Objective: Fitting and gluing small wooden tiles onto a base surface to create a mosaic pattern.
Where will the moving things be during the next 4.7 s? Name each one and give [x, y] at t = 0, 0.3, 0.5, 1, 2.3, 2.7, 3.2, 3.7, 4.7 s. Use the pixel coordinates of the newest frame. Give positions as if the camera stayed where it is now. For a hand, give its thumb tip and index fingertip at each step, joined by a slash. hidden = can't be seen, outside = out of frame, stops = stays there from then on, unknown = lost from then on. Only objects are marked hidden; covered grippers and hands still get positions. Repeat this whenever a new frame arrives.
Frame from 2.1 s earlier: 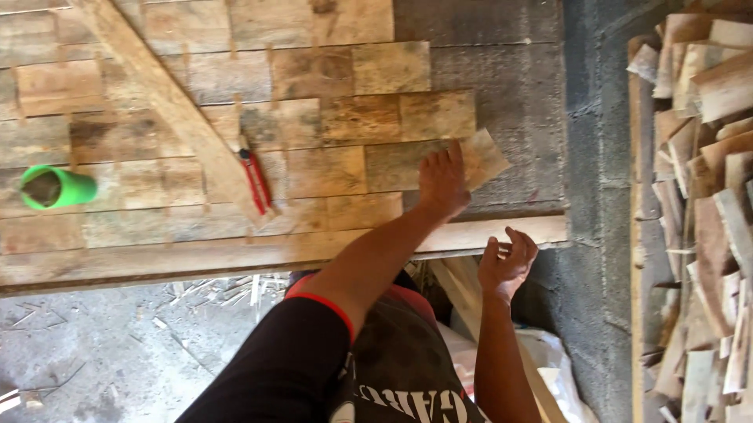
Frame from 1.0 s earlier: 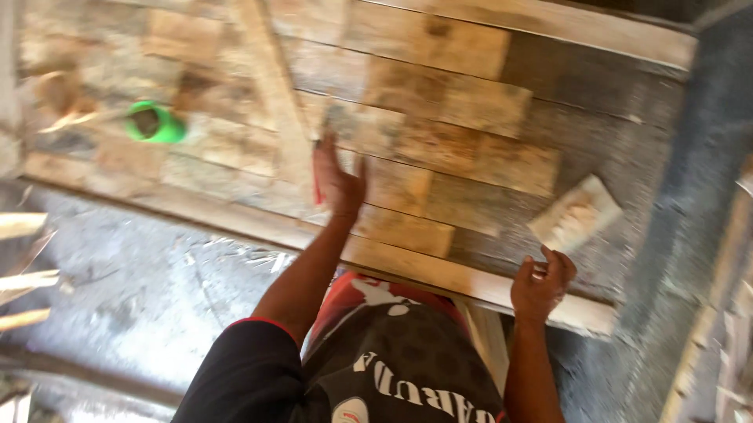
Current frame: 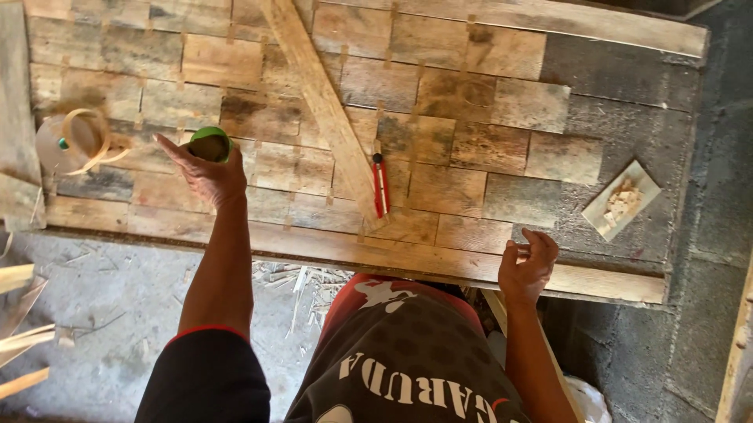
green plastic cup: [208, 146] [305, 130] [439, 118] [686, 116] [647, 130] stops
small brown tape strip: hidden hidden hidden hidden hidden [638, 188] [647, 185] [650, 177] [673, 158]
left hand: [235, 145]/[154, 135] [318, 140]/[251, 102] [435, 136]/[395, 81] [655, 141]/[684, 71] [628, 170]/[617, 163] [631, 177]/[625, 186] [646, 177]/[640, 183] [652, 167]/[646, 175] [661, 156]/[658, 152]
right hand: [511, 243]/[523, 230] [544, 243]/[556, 233] [583, 240]/[597, 230] [642, 223]/[655, 213] [626, 198]/[632, 199] [653, 191]/[654, 184] [652, 187]/[645, 190] [658, 180]/[651, 181] [697, 161]/[699, 158]

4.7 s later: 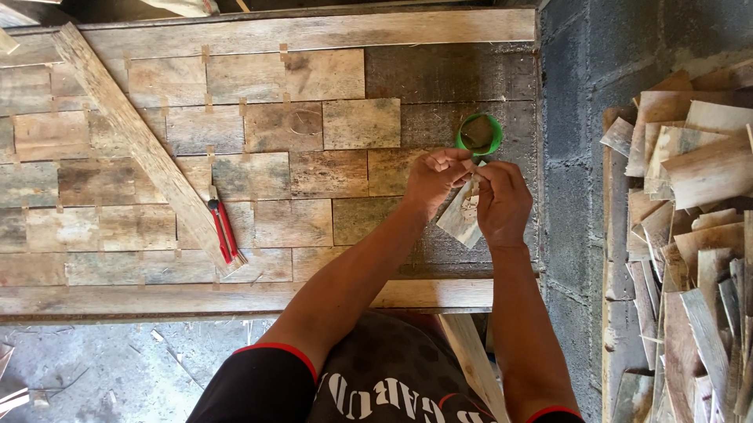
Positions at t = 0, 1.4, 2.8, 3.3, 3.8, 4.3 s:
small brown tape strip: [471, 167] [460, 174] [473, 122] [478, 125] [480, 126] [468, 122]
left hand: [468, 162]/[469, 157] [463, 172]/[465, 168] [471, 123]/[446, 110] [473, 116]/[439, 112] [472, 122]/[459, 100] [465, 120]/[454, 101]
right hand: [480, 172]/[481, 168] [469, 167]/[471, 164] [483, 123]/[492, 118] [488, 128]/[503, 121] [491, 128]/[506, 116] [472, 123]/[490, 123]

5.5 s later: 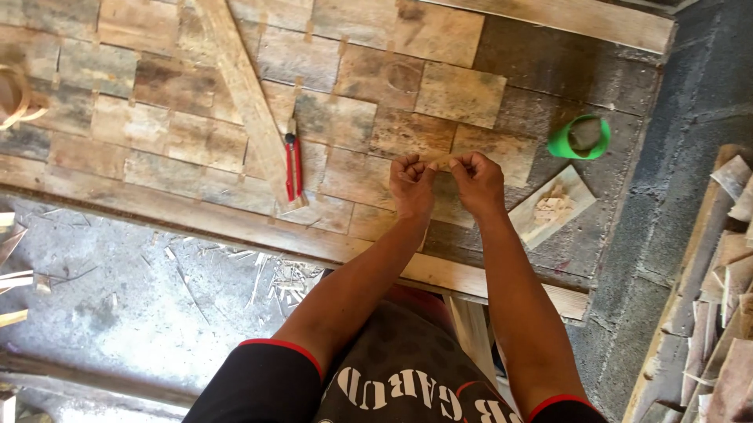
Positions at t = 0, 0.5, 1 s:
small brown tape strip: [440, 166] [416, 158] [412, 159]
left hand: [433, 162]/[418, 157] [400, 201]/[402, 186] [407, 203]/[407, 188]
right hand: [452, 160]/[454, 165] [420, 155]/[426, 153] [414, 153]/[422, 154]

